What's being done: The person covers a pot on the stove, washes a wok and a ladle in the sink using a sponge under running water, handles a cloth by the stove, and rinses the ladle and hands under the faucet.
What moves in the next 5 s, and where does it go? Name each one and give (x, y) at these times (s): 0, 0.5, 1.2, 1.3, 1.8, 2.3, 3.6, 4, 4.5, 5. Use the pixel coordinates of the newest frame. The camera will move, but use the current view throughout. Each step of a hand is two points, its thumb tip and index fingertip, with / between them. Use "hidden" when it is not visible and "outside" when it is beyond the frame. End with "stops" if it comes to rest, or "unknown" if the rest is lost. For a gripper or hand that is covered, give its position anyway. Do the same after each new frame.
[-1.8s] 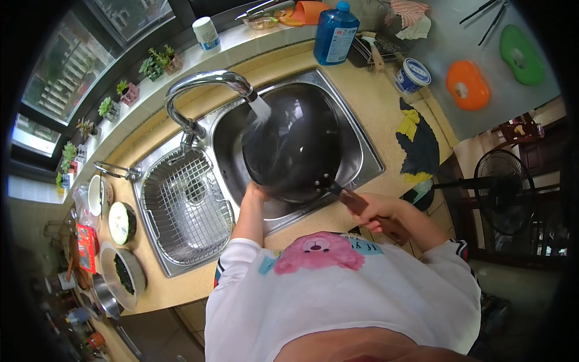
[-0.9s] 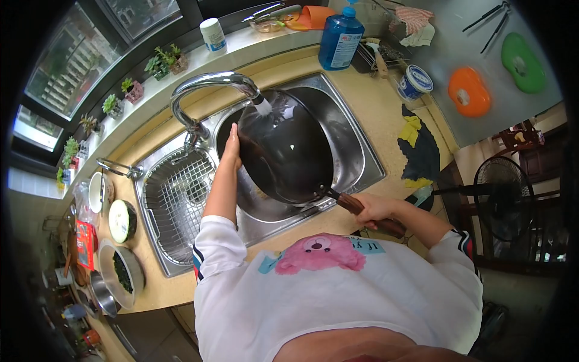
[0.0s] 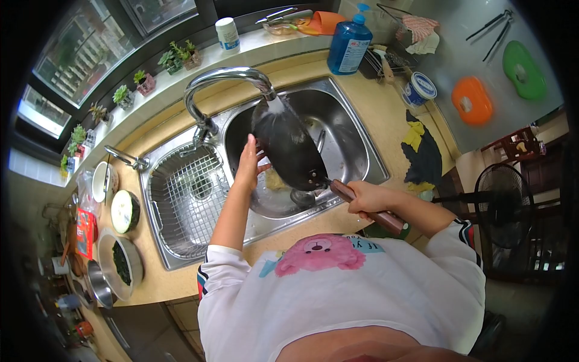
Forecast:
black wok with wooden handle: (288, 145) (299, 154) (309, 130) (312, 141) (274, 170) (233, 164) (278, 142) (292, 106) (299, 110) (309, 118)
left hand: (250, 136)/(263, 140) (264, 177)/(265, 172) (272, 171)/(275, 167) (272, 175)/(275, 175) (239, 206)/(240, 203) (242, 225)/(222, 213) (253, 188)/(247, 181) (253, 145)/(249, 139) (307, 141)/(302, 146) (293, 165)/(291, 169)
right hand: (352, 210)/(351, 202) (370, 207)/(370, 197) (380, 160)/(377, 172) (387, 161)/(382, 172) (363, 216)/(357, 212) (332, 175)/(322, 171) (363, 183)/(360, 177) (354, 185)/(352, 179) (354, 196)/(352, 187) (357, 202)/(357, 195)

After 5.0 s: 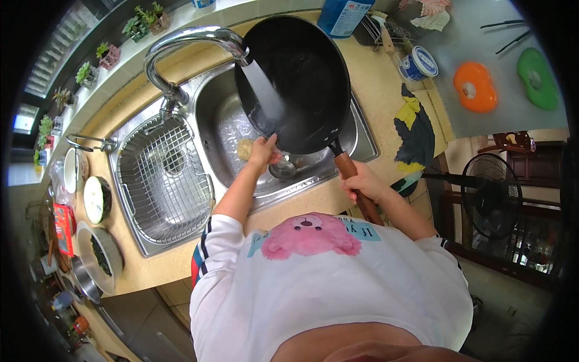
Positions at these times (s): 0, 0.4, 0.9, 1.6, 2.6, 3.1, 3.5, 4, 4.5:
black wok with wooden handle: (293, 84) (307, 84) (288, 108) (295, 109) (280, 113) (286, 114) (282, 113) (286, 114) (281, 112)
yellow-brown sponge: (245, 148) (252, 147) (309, 147) (305, 149) (254, 76) (243, 122) (313, 84) hidden hidden
left hand: (273, 136)/(270, 141) (260, 150)/(259, 141) (303, 150)/(301, 143) (296, 151)/(292, 149) (259, 88)/(260, 82) (241, 115)/(233, 122) (306, 81)/(303, 84) (258, 111)/(254, 109) (260, 150)/(261, 146)
right hand: (344, 186)/(345, 178) (352, 183)/(352, 175) (330, 184)/(329, 182) (327, 185)/(328, 182) (329, 187)/(325, 181) (329, 186)/(327, 181) (326, 187)/(327, 183) (328, 186)/(325, 180) (326, 186)/(323, 178)

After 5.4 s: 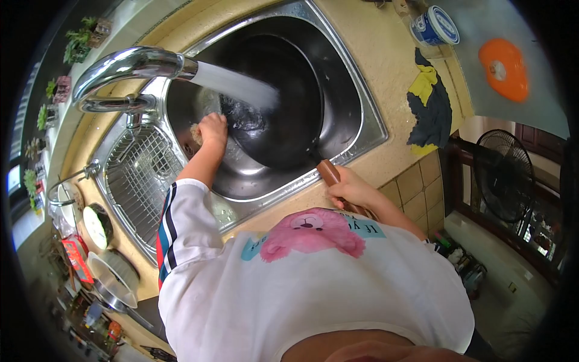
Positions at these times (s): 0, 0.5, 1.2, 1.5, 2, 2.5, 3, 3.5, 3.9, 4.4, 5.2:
black wok with wooden handle: (271, 102) (287, 101) (234, 179) (218, 165) (232, 105) (283, 145) (255, 123) (253, 162) (241, 86) (256, 63) (276, 146)
yellow-brown sponge: (196, 134) (213, 144) stops
left hand: (223, 129)/(221, 124) (237, 137)/(240, 136) (185, 230)/(175, 204) (184, 240)/(159, 204) (193, 177)/(179, 157) (229, 188)/(225, 167) (204, 180)/(196, 164) (201, 209)/(190, 181) (192, 169)/(171, 147) (232, 101)/(236, 106) (209, 176)/(205, 151)
right hand: (331, 194)/(326, 183) (371, 220)/(367, 209) (350, 229)/(340, 227) (337, 220)/(336, 211) (342, 205)/(339, 198) (393, 200)/(385, 204) (370, 201)/(361, 202) (360, 220)/(352, 221) (334, 204)/(337, 196) (331, 181)/(334, 170) (382, 221)/(373, 215)

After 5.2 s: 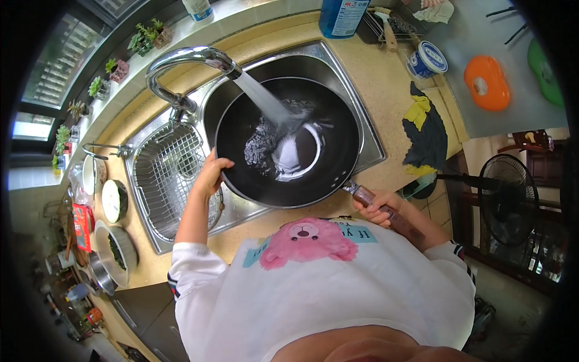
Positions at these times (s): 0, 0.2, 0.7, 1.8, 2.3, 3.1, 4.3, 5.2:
black wok with wooden handle: (287, 142) (261, 137) (295, 141) (215, 140) (262, 151) (309, 92) (418, 68) (148, 178)
chrome faucet lever: (175, 117) (175, 117) (175, 117) (175, 117) (175, 117) (175, 117) (160, 128) (152, 144)
left hand: (231, 164)/(232, 147) (212, 173)/(208, 156) (239, 166)/(240, 153) (214, 204)/(189, 195) (214, 186)/(210, 172) (275, 131)/(280, 135) (160, 126)/(159, 121) (175, 228)/(173, 222)
right hand: (371, 209)/(364, 207) (348, 214)/(343, 209) (377, 178)/(372, 184) (309, 120)/(302, 113) (360, 174)/(359, 168) (371, 202)/(372, 188) (391, 243)/(401, 222) (223, 249)/(219, 236)

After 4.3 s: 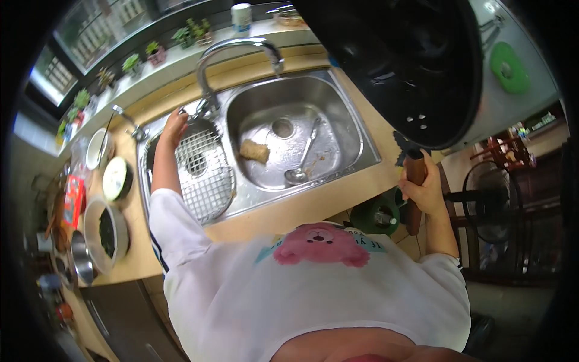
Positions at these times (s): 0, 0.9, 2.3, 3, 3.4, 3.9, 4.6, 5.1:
black wok with wooden handle: (403, 63) (156, 164) (164, 183) (149, 206) stops
left hand: (188, 111)/(184, 109) (181, 212)/(178, 207) (197, 229)/(189, 224) outside outside outside stops
right hand: (402, 181)/(406, 161) (242, 217)/(239, 205) (213, 229)/(217, 223) (164, 250)/(166, 241) (106, 323)/(109, 320) outside outside outside

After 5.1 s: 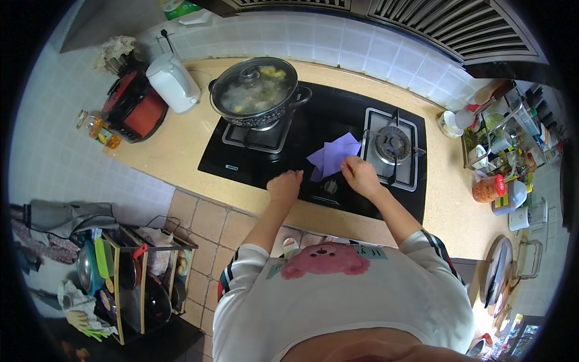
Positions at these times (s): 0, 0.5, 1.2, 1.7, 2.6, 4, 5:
purple cloth: (333, 156) (332, 155) (318, 177) (351, 258) (358, 337) (346, 155) (347, 177)
left hand: (300, 173)/(291, 183) (260, 223)/(258, 231) (271, 230)/(280, 242) (341, 248)/(340, 262) (365, 333)/(369, 324) (342, 152)/(334, 139) (341, 203)/(338, 198)
right hand: (344, 168)/(348, 166) (334, 169)/(332, 158) (324, 187)/(322, 182) (349, 268)/(348, 262) (364, 341)/(357, 333) (395, 287)/(389, 283) (378, 327)/(374, 324)

